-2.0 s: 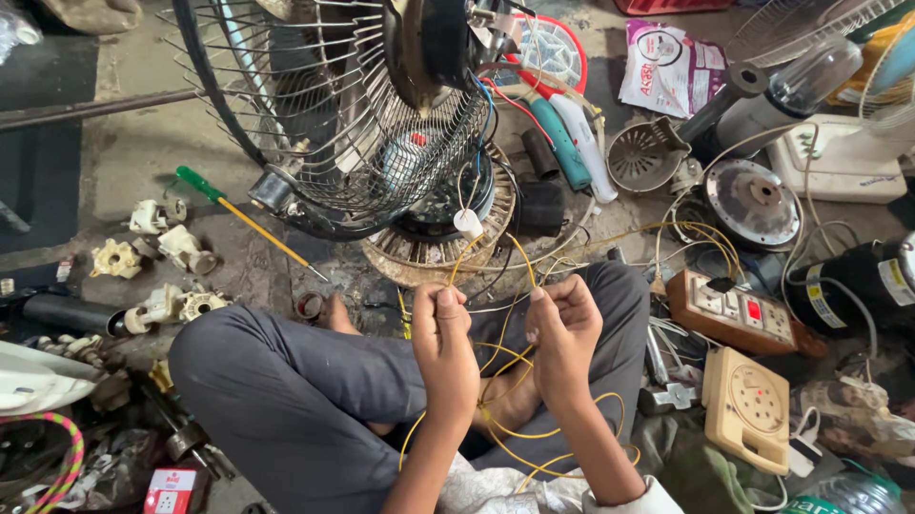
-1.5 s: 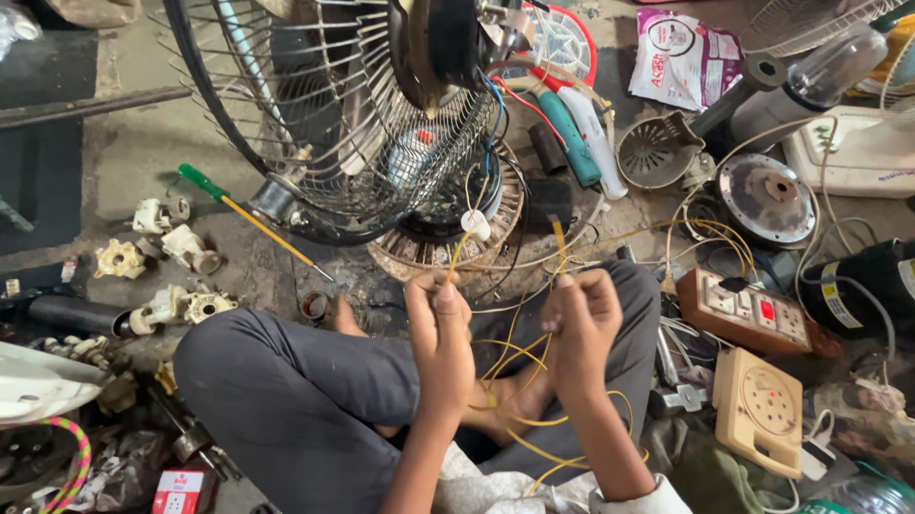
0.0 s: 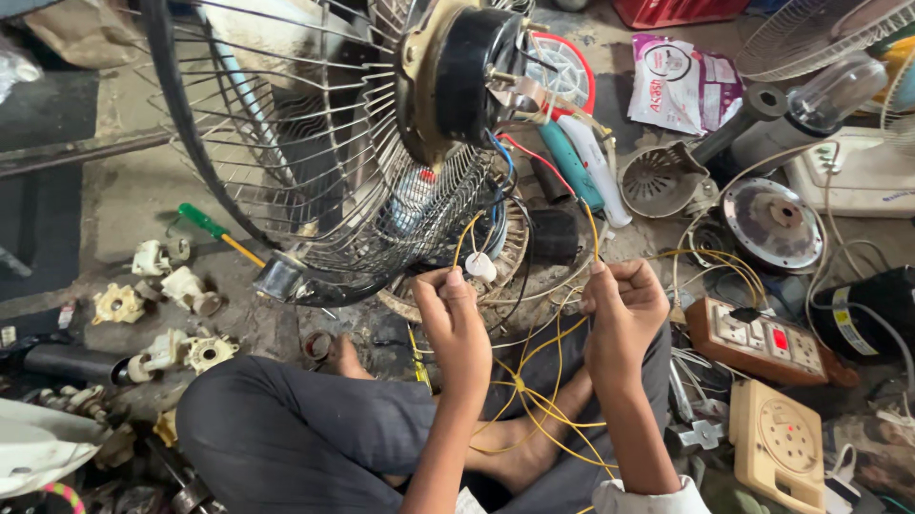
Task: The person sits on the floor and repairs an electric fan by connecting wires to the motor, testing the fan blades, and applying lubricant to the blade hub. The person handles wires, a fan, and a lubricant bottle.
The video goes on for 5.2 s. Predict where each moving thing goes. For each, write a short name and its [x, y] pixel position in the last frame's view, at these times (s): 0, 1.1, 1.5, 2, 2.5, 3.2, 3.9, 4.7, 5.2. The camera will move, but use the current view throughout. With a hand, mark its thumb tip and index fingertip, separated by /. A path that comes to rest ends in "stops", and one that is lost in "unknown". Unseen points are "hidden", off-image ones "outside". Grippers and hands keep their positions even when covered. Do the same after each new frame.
left hand: [453, 276]/[458, 279] [459, 279]/[465, 280] [461, 283]/[465, 285] [458, 298]/[466, 303] [476, 303]/[482, 305] [471, 298]/[475, 302] [457, 307]/[463, 307] [456, 284]/[460, 286] [454, 283]/[459, 287]
right hand: [600, 264]/[604, 278] [591, 265]/[596, 277] [586, 268]/[589, 281] [583, 267]/[589, 280] [586, 266]/[591, 278] [586, 265]/[591, 279] [590, 269]/[596, 281] [591, 271]/[597, 282] [579, 269]/[586, 281]

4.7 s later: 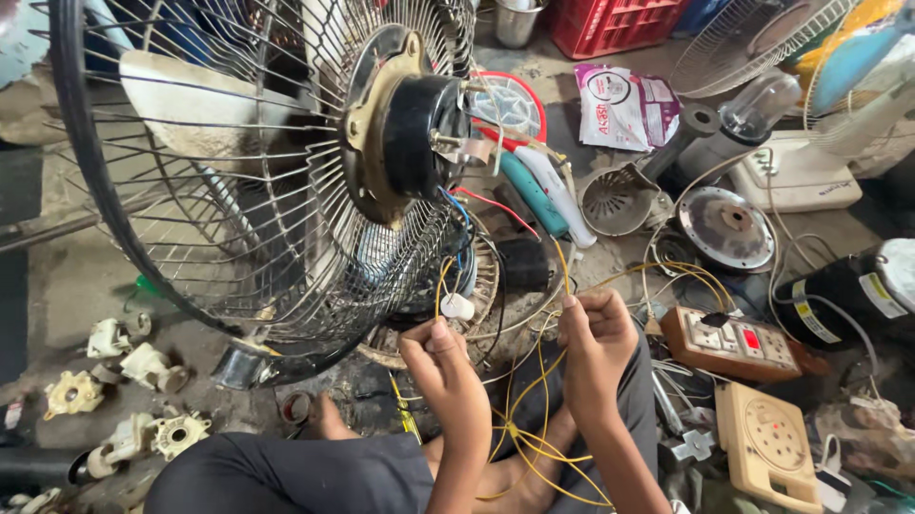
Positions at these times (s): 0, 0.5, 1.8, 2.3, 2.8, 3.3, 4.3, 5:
yellow test wires: [512, 428] [509, 428] [514, 431] [518, 432] [515, 430] [515, 432] [519, 435] [547, 436]
left hand: [440, 329]/[445, 329] [438, 328]/[444, 331] [442, 341]/[449, 346] [446, 339]/[453, 343] [441, 339]/[447, 342] [440, 340]/[448, 343] [449, 341]/[453, 343] [551, 382]/[549, 387]
right hand: [571, 299]/[578, 309] [559, 298]/[568, 309] [560, 296]/[567, 307] [560, 293]/[567, 306] [562, 295]/[570, 309] [554, 296]/[562, 308] [563, 294]/[569, 306] [567, 367]/[568, 365]

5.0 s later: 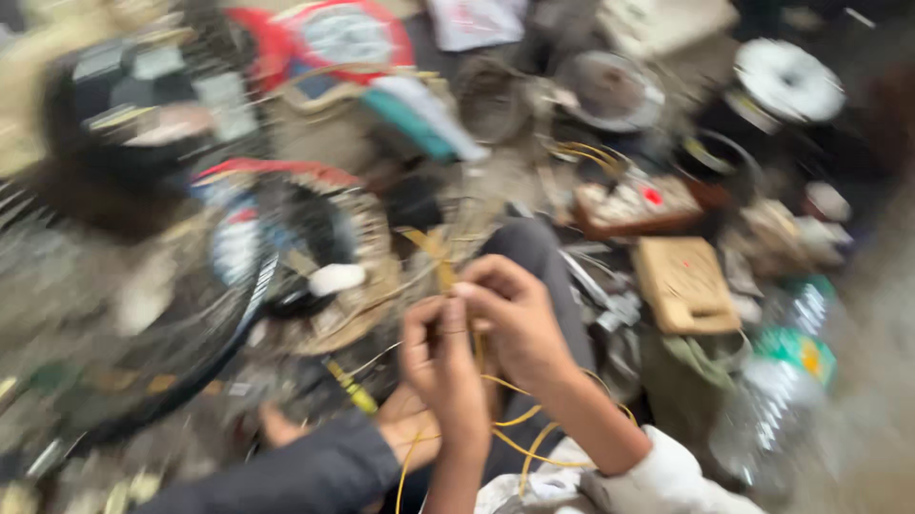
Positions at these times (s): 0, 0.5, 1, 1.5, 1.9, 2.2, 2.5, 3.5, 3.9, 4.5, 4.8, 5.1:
yellow test wires: [479, 357] [486, 327] [479, 274] [483, 309] [507, 284] stops
white capacitor with leads: [336, 278] [336, 278] [336, 278] [336, 278] [342, 266] [354, 268] [378, 301] [407, 311] [409, 305] stops
left hand: [455, 309]/[456, 315] [471, 274]/[479, 280] [487, 251]/[492, 261] [422, 301]/[431, 291] [325, 269]/[302, 249] [353, 269]/[347, 263] [356, 289]/[352, 281] [383, 293]/[389, 279] [379, 302]/[386, 287] [384, 289]/[393, 278] [386, 296]/[398, 287] [388, 300]/[397, 289]
right hand: [465, 289]/[467, 287] [594, 219]/[598, 213] [607, 182]/[629, 186] [499, 315]/[500, 304] [361, 266]/[365, 249] [365, 260]/[363, 249] [378, 265]/[377, 260] [404, 260]/[399, 265] [410, 249]/[408, 254] [410, 258]/[409, 264] [408, 255]/[410, 262] [405, 252]/[407, 255]

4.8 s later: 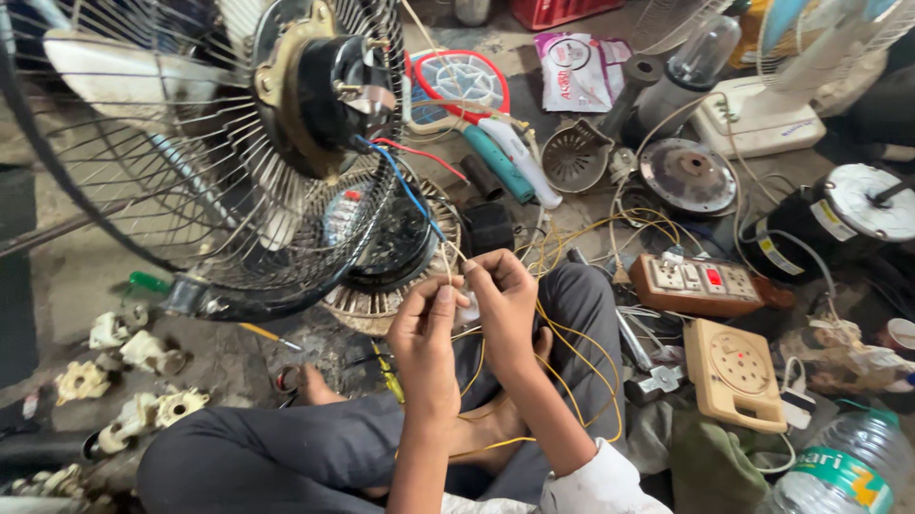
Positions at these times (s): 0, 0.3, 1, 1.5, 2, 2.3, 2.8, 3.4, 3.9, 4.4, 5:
white capacitor with leads: [466, 306] [465, 305] [472, 328] [468, 334] [478, 342] [495, 341] [514, 342] [506, 351] [489, 338] [441, 316] [466, 287]
blue motor wire: [405, 186] [405, 186] [405, 186] [405, 186] [398, 176] [401, 163] [392, 173] [400, 178] stops
left hand: [447, 291]/[458, 287] [447, 295]/[457, 289] [450, 299]/[448, 293] [432, 295]/[439, 291] [440, 201]/[445, 212] [437, 166]/[446, 184] [422, 196]/[437, 196] [388, 258]/[406, 247] [502, 325]/[501, 318] [446, 269]/[451, 271] [470, 239]/[470, 233]
right hand: [471, 265]/[471, 273] [469, 262]/[470, 266] [468, 300]/[459, 297] [463, 301]/[453, 294] [465, 303]/[461, 322] [488, 319]/[486, 344] [514, 305]/[511, 304] [505, 315]/[502, 310] [501, 313]/[503, 309] [488, 193]/[483, 188] [481, 183]/[477, 181]

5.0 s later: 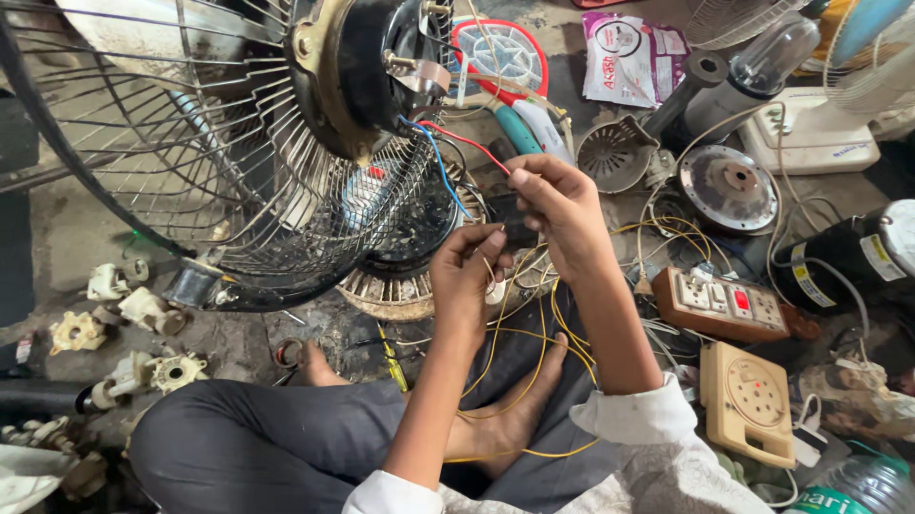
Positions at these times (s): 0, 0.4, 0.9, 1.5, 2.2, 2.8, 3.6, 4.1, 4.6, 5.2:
white capacitor with leads: [495, 291] [504, 274] [492, 258] [498, 257] [490, 256] [483, 259] [478, 268] [466, 274] [432, 271] [451, 273]
red motor wire: [472, 143] [473, 155] [471, 156] [473, 154] [473, 158] [471, 155] [466, 159] [463, 163] [462, 162] [467, 171]
left hand: [501, 237]/[501, 230] [506, 217]/[505, 209] [499, 200]/[497, 188] [501, 193]/[506, 186] [501, 195]/[505, 186] [496, 194]/[495, 190] [477, 211]/[481, 211] [483, 248]/[474, 232] [421, 218]/[425, 203] [450, 207]/[451, 203]
right hand: [523, 178]/[518, 175] [520, 184]/[516, 186] [517, 193]/[513, 193] [522, 197]/[522, 174] [524, 198]/[526, 190] [513, 197]/[512, 182] [514, 190]/[519, 186] [507, 199]/[514, 196] [495, 182]/[477, 171] [479, 186]/[476, 186]

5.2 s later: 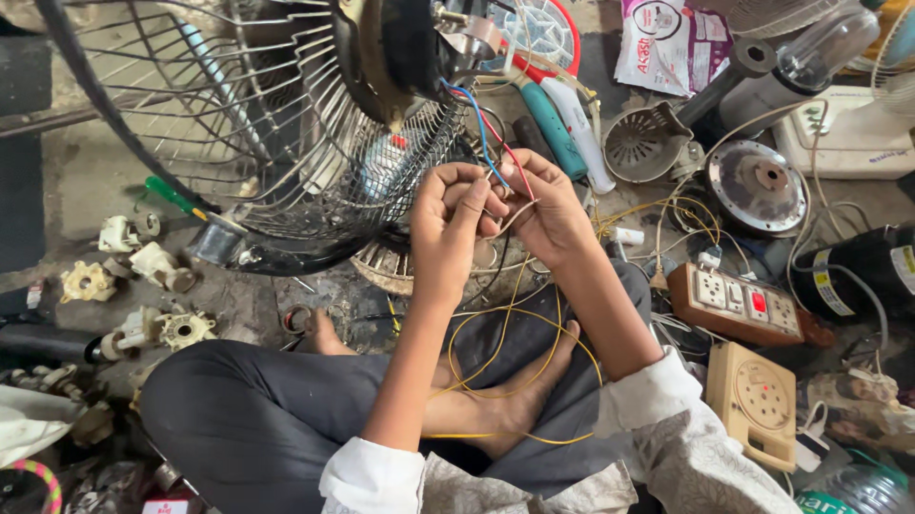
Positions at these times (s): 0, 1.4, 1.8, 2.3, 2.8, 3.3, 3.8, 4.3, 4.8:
yellow test wires: [515, 308] [515, 308] [515, 308] [515, 308] [515, 308] [515, 308] [590, 327] [596, 336] [608, 325]
red motor wire: [503, 146] [510, 139] [504, 136] [502, 137] [485, 138] stops
left hand: [480, 183]/[480, 179] [508, 171]/[509, 174] [512, 179]/[515, 182] [500, 174]/[497, 179] [475, 197]/[453, 168] [505, 327]/[498, 315] [586, 509]/[572, 487] [545, 384]/[534, 355] [630, 224]/[641, 238]
right hand: [510, 163]/[506, 163] [531, 195]/[534, 169] [529, 173]/[545, 204] [523, 193]/[528, 176] [603, 216]/[595, 234] [654, 340]/[655, 342] [592, 351]/[610, 345] [592, 341]/[594, 352] [578, 399]/[592, 407]

